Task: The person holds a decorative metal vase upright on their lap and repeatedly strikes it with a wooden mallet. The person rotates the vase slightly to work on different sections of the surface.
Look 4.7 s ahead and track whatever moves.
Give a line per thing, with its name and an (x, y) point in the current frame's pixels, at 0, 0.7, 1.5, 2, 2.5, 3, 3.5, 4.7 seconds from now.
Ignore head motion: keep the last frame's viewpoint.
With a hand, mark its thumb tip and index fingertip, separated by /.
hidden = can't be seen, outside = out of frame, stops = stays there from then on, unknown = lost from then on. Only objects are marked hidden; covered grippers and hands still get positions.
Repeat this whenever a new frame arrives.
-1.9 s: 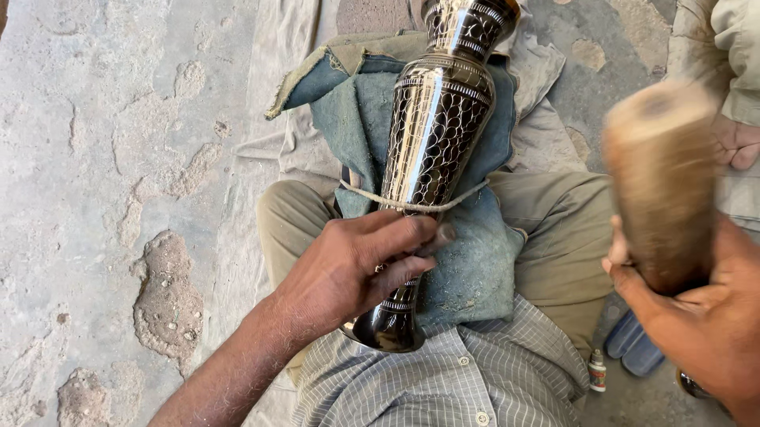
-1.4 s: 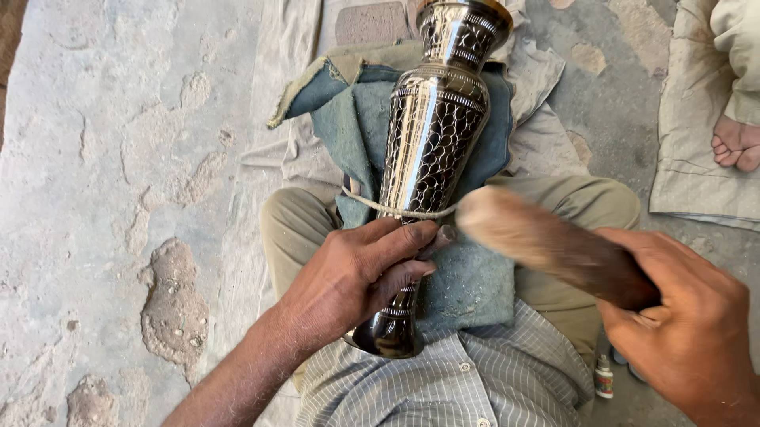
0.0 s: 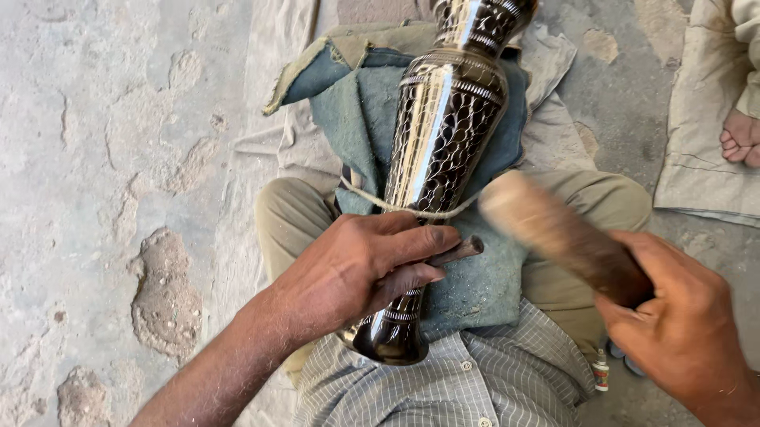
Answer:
wooden mallet: (568, 240) (652, 227) (646, 171) (549, 208) (583, 186) (622, 198) (554, 351) (692, 256)
small metal chisel: (449, 254) (436, 237) (434, 232) (429, 236) (432, 237) (430, 243) (322, 237) (455, 248)
left hand: (445, 278)/(468, 233) (440, 269)/(452, 222) (429, 266)/(435, 219) (429, 263)/(432, 224) (429, 268)/(436, 222) (424, 269)/(440, 226) (342, 249)/(323, 216) (464, 275)/(459, 243)
right hand: (603, 291)/(601, 248) (602, 281)/(615, 248) (606, 253)/(620, 215) (603, 253)/(584, 207) (617, 254)/(615, 223) (623, 271)/(626, 221) (547, 331)/(562, 303) (656, 324)/(680, 255)

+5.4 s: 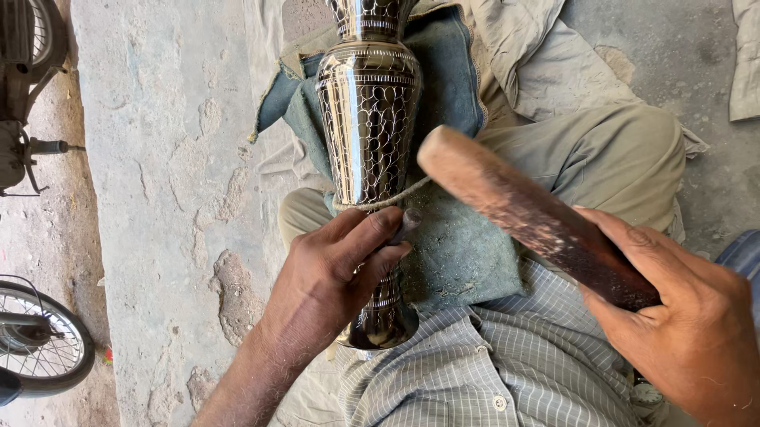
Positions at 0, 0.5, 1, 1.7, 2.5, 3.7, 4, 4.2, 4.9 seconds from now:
wooden mallet: (537, 218) (607, 180) (666, 207) (563, 205) (672, 188) (598, 267) (601, 250) (596, 247) (595, 246)
small metal chisel: (398, 230) (401, 229) (401, 230) (404, 228) (407, 233) (244, 219) (281, 252) (285, 252) (344, 231)
left hand: (402, 254)/(403, 217) (402, 256)/(400, 218) (410, 256)/(410, 219) (403, 254)/(404, 215) (410, 259)/(413, 220) (261, 221)/(245, 210) (294, 260)/(282, 253) (298, 264)/(291, 253) (352, 265)/(351, 226)
right hand: (581, 279)/(593, 211) (591, 275)/(605, 226) (566, 285)/(591, 212) (588, 269)/(609, 198) (586, 290)/(605, 189) (570, 281)/(593, 249) (575, 265)/(584, 247) (581, 257)/(585, 247) (581, 251)/(586, 240)

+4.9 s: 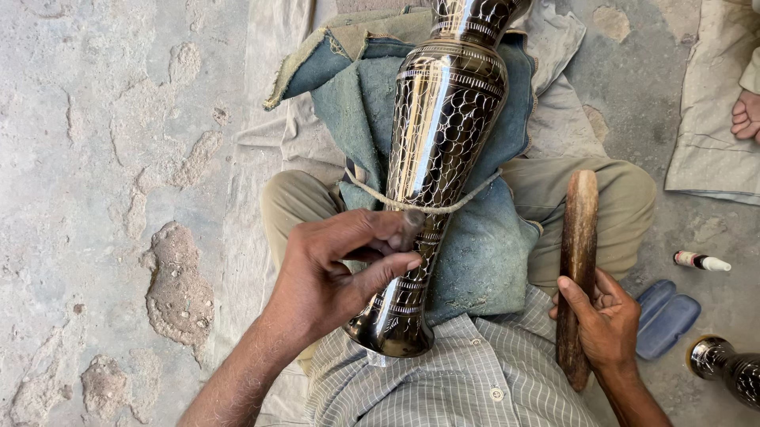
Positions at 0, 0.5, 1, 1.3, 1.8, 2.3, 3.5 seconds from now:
wooden mallet: (576, 278) (673, 240) (576, 290) (623, 285) (662, 293) (737, 305) (546, 94)
small metal chisel: (408, 231) (437, 259) (438, 269) (441, 265) (441, 271) (432, 266) (404, 228)
left hand: (415, 269)/(415, 227) (430, 288)/(454, 243) (425, 285)/(455, 249) (428, 287)/(457, 252) (429, 292)/(468, 263) (422, 292)/(457, 260) (415, 253)/(400, 208)
right hand: (565, 280)/(566, 271) (582, 315)/(602, 283) (606, 339)/(611, 303) (614, 351)/(638, 313) (612, 339)/(637, 304) (599, 337)/(623, 289) (605, 190)/(599, 113)

